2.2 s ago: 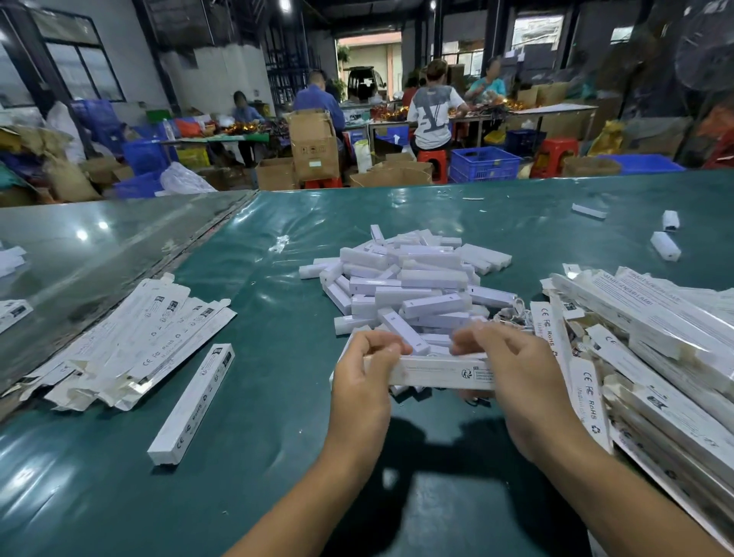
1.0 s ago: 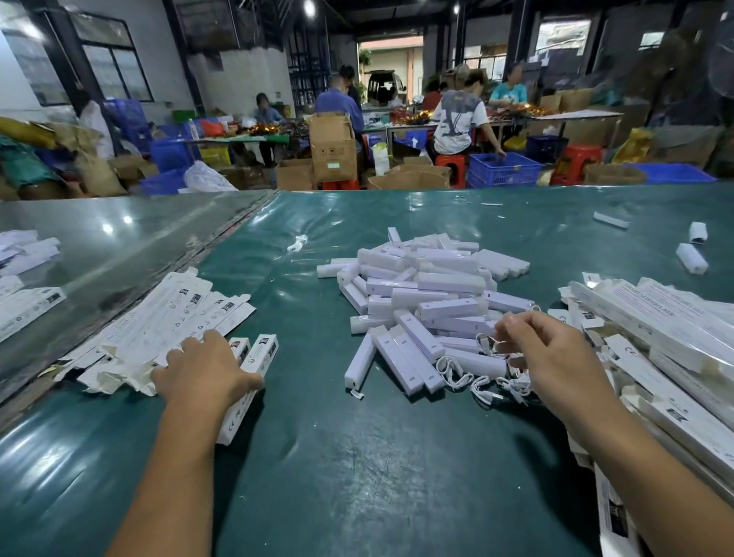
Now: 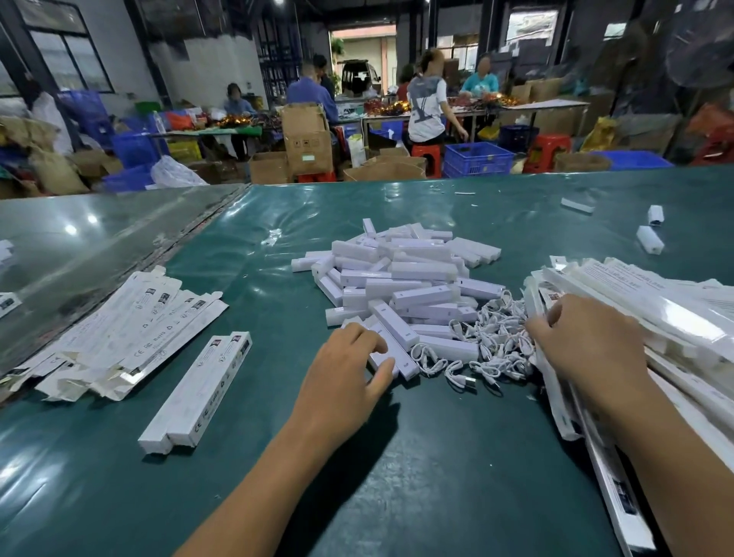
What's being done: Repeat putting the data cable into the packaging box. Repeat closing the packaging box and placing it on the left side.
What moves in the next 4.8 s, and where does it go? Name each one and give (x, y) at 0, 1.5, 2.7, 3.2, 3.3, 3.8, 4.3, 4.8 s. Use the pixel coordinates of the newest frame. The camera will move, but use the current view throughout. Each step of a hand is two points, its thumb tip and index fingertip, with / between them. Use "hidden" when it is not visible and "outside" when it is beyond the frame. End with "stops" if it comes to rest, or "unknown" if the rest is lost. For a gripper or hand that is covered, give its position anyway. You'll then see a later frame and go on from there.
white packaging box: (556, 385) (452, 357) (401, 355) (410, 354) (410, 355) (409, 362) (410, 363) (418, 374)
left hand: (391, 356)/(385, 351) (427, 359)/(419, 371) (431, 355)/(407, 365) (442, 364)/(431, 343) (439, 362)/(426, 346) (429, 366)/(417, 357) (426, 367)/(410, 350) (441, 379)/(423, 362)
right hand: (535, 316)/(551, 340) (429, 358)/(445, 350) (428, 318)/(425, 321) (427, 339)/(400, 321) (423, 334)/(400, 315) (423, 333)/(394, 313) (420, 329)/(399, 313) (457, 299)/(407, 308)

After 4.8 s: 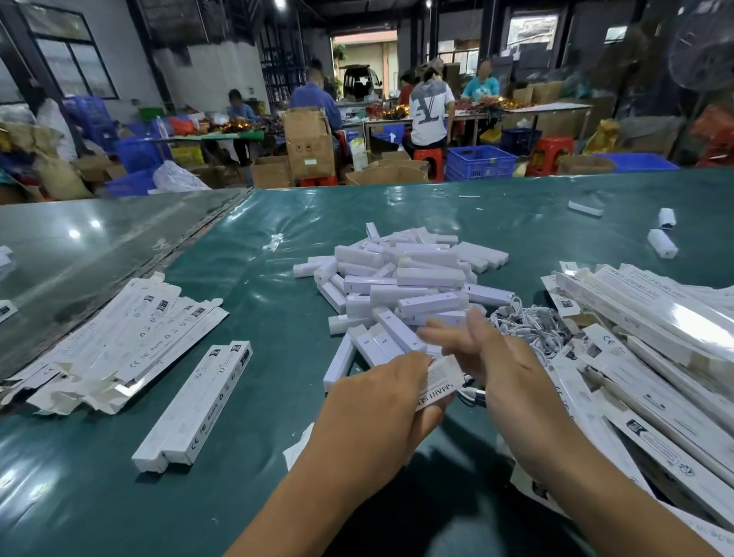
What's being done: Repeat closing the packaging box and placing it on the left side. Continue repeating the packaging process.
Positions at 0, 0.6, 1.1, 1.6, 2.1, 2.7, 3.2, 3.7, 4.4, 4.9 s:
white packaging box: (427, 388) (433, 404) (344, 339) (379, 342) (387, 347) (399, 351) (410, 356) (415, 374) (422, 356) (370, 364)
white light bar: (398, 331) (398, 331) (398, 331) (440, 310) (484, 288) (509, 321) (545, 304) (539, 312) hidden hidden
left hand: (452, 395)/(432, 376) (452, 419)/(433, 375) (378, 321)/(368, 323) (413, 355)/(401, 354) (414, 352)/(387, 363) (393, 355)/(428, 311) (408, 372)/(461, 342) (438, 391)/(430, 337) (434, 381)/(436, 329) (408, 335)/(382, 319)
right hand: (470, 311)/(415, 319) (451, 340)/(430, 296) (427, 354)/(409, 342) (422, 353)/(438, 348) (477, 318)/(458, 299) (501, 289)/(475, 301) (534, 271)/(551, 273) (519, 289)/(540, 291) (473, 311)/(447, 310) (452, 393)/(471, 387)

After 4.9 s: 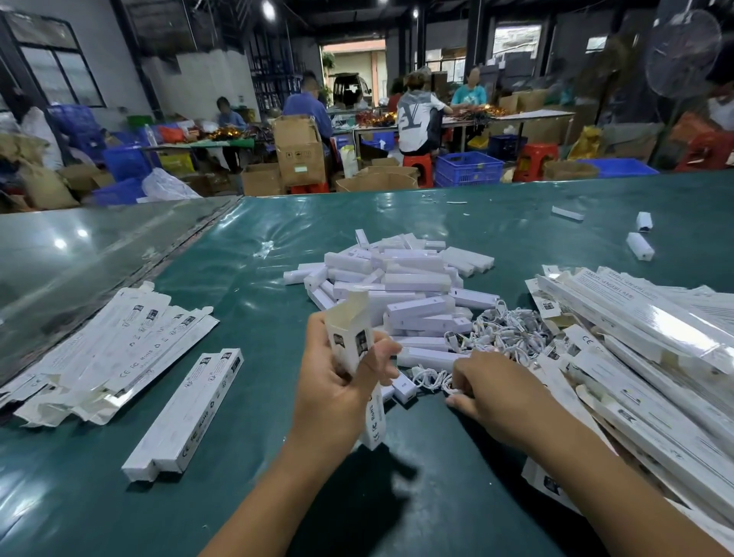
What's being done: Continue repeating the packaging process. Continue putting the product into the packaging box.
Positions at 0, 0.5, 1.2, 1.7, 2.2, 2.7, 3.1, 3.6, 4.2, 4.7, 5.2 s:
white packaging box: (358, 368) (368, 381) (376, 403) (399, 376) (398, 376) (401, 376) (384, 362) (391, 387) (398, 400) (389, 407) (400, 392)
coiled white data cable: (454, 389) (433, 349) (423, 368) (434, 345) hidden hidden hidden hidden hidden hidden hidden
left hand: (393, 339)/(369, 324) (406, 347)/(399, 350) (414, 373)/(415, 362) (427, 367)/(409, 376) (428, 369)/(412, 374) (429, 374)/(412, 381) (424, 360)/(417, 350) (424, 362)/(408, 337) (442, 376)/(392, 342) (431, 373)/(389, 334) (441, 416)/(416, 369)
right hand: (440, 395)/(459, 388) (435, 350)/(437, 357) (418, 378)/(409, 343) (430, 351)/(431, 338) (428, 363)/(432, 354) (415, 354)/(417, 367) (427, 354)/(412, 333) (433, 324)/(414, 344) (415, 351)/(413, 351) (415, 354)/(399, 331) (436, 346)/(421, 310)

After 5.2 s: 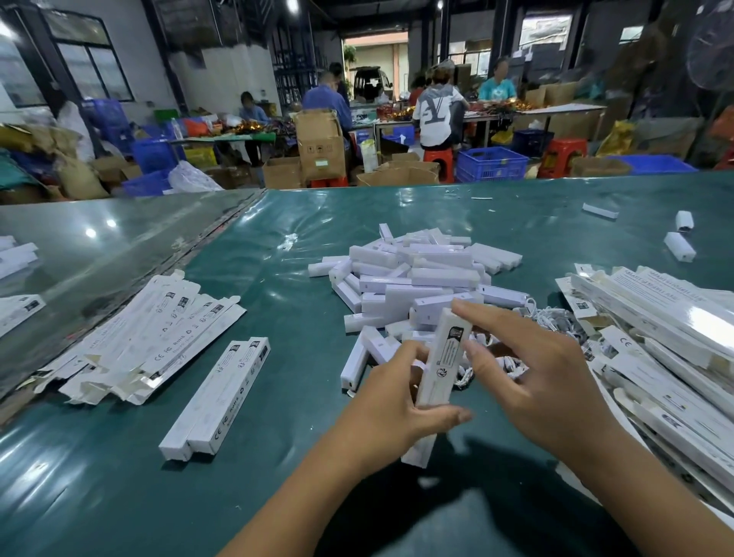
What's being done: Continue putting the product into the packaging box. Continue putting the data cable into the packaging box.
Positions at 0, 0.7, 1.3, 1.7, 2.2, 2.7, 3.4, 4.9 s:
white packaging box: (437, 385) (258, 392) (246, 398) stops
white packaging box: (604, 488) (604, 488) (604, 488) (604, 488) outside (471, 413) (436, 358) (435, 368)
left hand: (473, 413)/(446, 364) (269, 373)/(242, 355) (366, 352)/(344, 313) (440, 388)/(435, 360) (438, 378)/(437, 368) (483, 402)/(483, 362) (446, 355)/(452, 359) (434, 383)/(423, 387)
right hand: (469, 342)/(455, 305) (475, 338)/(475, 320) (552, 370)/(590, 379) (532, 329)/(552, 331) (570, 535)/(604, 472) (459, 331)/(477, 345) (480, 337)/(488, 301) (477, 329)/(454, 315)

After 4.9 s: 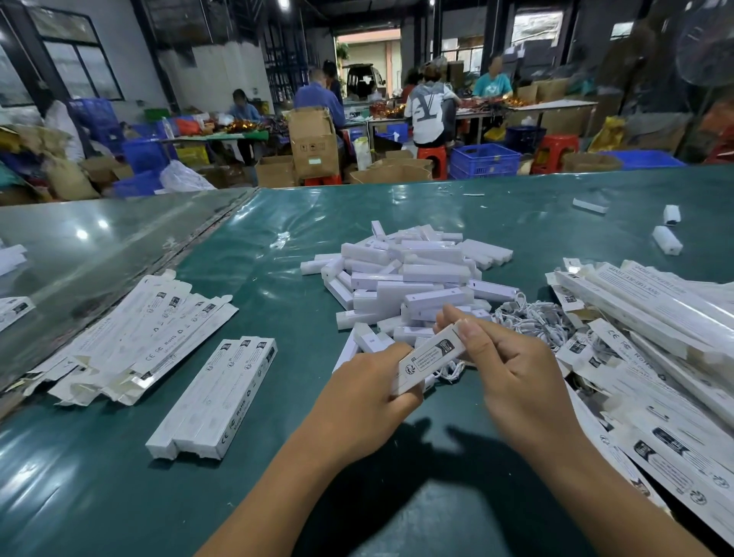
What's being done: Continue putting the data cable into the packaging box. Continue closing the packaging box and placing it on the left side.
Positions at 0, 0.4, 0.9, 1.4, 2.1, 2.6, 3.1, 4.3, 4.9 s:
white packaging box: (422, 362) (435, 374) (446, 321) (349, 351) (392, 339) (410, 350) (404, 350) (414, 353) (424, 351)
white light bar: (412, 367) (412, 367) (412, 367) (410, 365) (425, 357) (536, 280) (498, 310) stops
left hand: (424, 378)/(414, 382) (423, 394)/(419, 389) (409, 331)/(336, 264) (381, 314)/(372, 326) (430, 352)/(427, 354) (446, 361)/(422, 351) (437, 354)/(413, 353) (447, 361)/(426, 339) (429, 363)/(430, 310)
right hand: (464, 323)/(442, 310) (482, 318)/(440, 320) (517, 339)/(497, 307) (401, 386)/(421, 369) (428, 365)/(424, 342) (585, 262)/(581, 253) (536, 295)/(523, 286) (546, 299)/(532, 290) (542, 301)/(529, 297)

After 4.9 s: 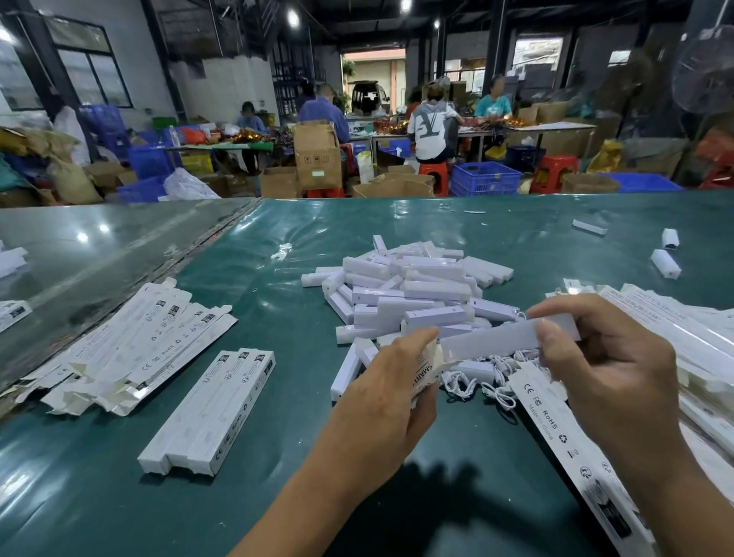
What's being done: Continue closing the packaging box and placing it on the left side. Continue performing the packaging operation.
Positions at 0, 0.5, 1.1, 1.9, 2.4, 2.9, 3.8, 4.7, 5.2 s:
white packaging box: (424, 370) (426, 380) (380, 359) (390, 389) (381, 384) (390, 400) (399, 366) (424, 384) (430, 389)
white light bar: (508, 338) (467, 351) hidden hidden hidden hidden hidden hidden hidden
coiled white data cable: (498, 394) (498, 394) (494, 384) (452, 381) (450, 374) (443, 383) (432, 376) (456, 368) hidden
flat white packaging box: (576, 456) (576, 456) (551, 470) (510, 493) (494, 484) stops
left hand: (430, 382)/(431, 329) (446, 387)/(442, 327) (414, 350)/(400, 342) (443, 371)/(435, 373) (425, 357)/(416, 355) (428, 376)/(435, 378) (423, 369)/(418, 378) (429, 394)/(435, 389) (435, 399)/(441, 381)
right hand: (544, 325)/(531, 320) (491, 330)/(462, 303) (484, 361)/(494, 374) (453, 356)/(452, 368) (455, 356)/(455, 350) (438, 357)/(439, 364) (442, 369)/(429, 365) (461, 369)/(463, 365) (440, 371)/(450, 377)

